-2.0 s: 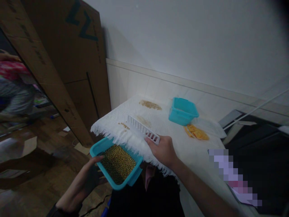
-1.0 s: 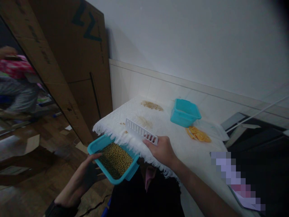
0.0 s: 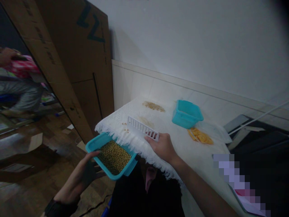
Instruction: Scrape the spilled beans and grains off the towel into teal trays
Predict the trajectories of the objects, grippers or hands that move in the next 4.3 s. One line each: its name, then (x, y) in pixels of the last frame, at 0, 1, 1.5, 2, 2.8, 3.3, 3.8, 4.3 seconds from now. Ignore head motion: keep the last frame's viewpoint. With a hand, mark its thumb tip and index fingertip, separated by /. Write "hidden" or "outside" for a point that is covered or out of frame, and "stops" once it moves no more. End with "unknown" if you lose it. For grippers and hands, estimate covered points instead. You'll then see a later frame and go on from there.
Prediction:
teal tray with beans: (112, 156) (111, 155) (109, 154) (109, 155) (106, 153) (106, 153) stops
white slotted plastic scraper: (142, 132) (142, 131) (136, 133) (140, 126) (137, 126) (137, 126) (133, 130) (136, 122)
right hand: (145, 137)/(145, 141) (145, 135)/(145, 139) (140, 138)/(142, 145) (144, 131)/(144, 135) (141, 132)/(142, 135) (140, 130)/(141, 134) (137, 133)/(137, 133) (139, 128)/(139, 131)

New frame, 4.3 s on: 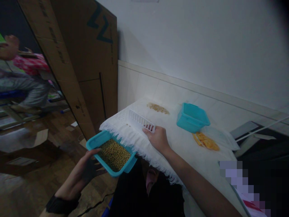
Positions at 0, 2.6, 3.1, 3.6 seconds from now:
white slotted plastic scraper: (141, 124) (166, 114) (162, 128) (152, 126)
right hand: (144, 129)/(143, 133) (167, 121)/(168, 119) (169, 129)/(167, 125) (157, 125)/(158, 121)

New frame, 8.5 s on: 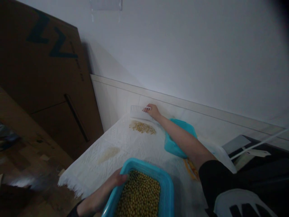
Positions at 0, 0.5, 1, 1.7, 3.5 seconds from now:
teal tray with beans: hidden hidden hidden (142, 186) (141, 193)
white slotted plastic scraper: (140, 113) (140, 116) (137, 115) (125, 125) (134, 118)
right hand: (144, 110)/(145, 111) (145, 116)/(144, 117) (144, 116)/(141, 116) (133, 119)/(128, 121) (143, 116)/(140, 115)

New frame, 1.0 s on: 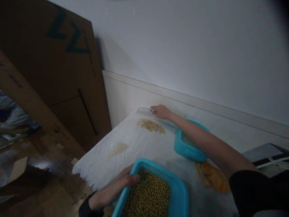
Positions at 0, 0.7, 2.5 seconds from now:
teal tray with beans: hidden (152, 186) (151, 193)
white slotted plastic scraper: (146, 112) (134, 122) (143, 115)
right hand: (153, 113)/(150, 113) (142, 116)/(136, 118) (152, 113)/(149, 112)

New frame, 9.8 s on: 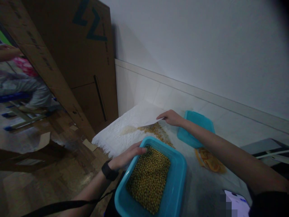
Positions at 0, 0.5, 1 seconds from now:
white slotted plastic scraper: (150, 122) (145, 118) (145, 120)
right hand: (164, 120)/(155, 120) (152, 109)/(144, 112) (150, 111)/(143, 115)

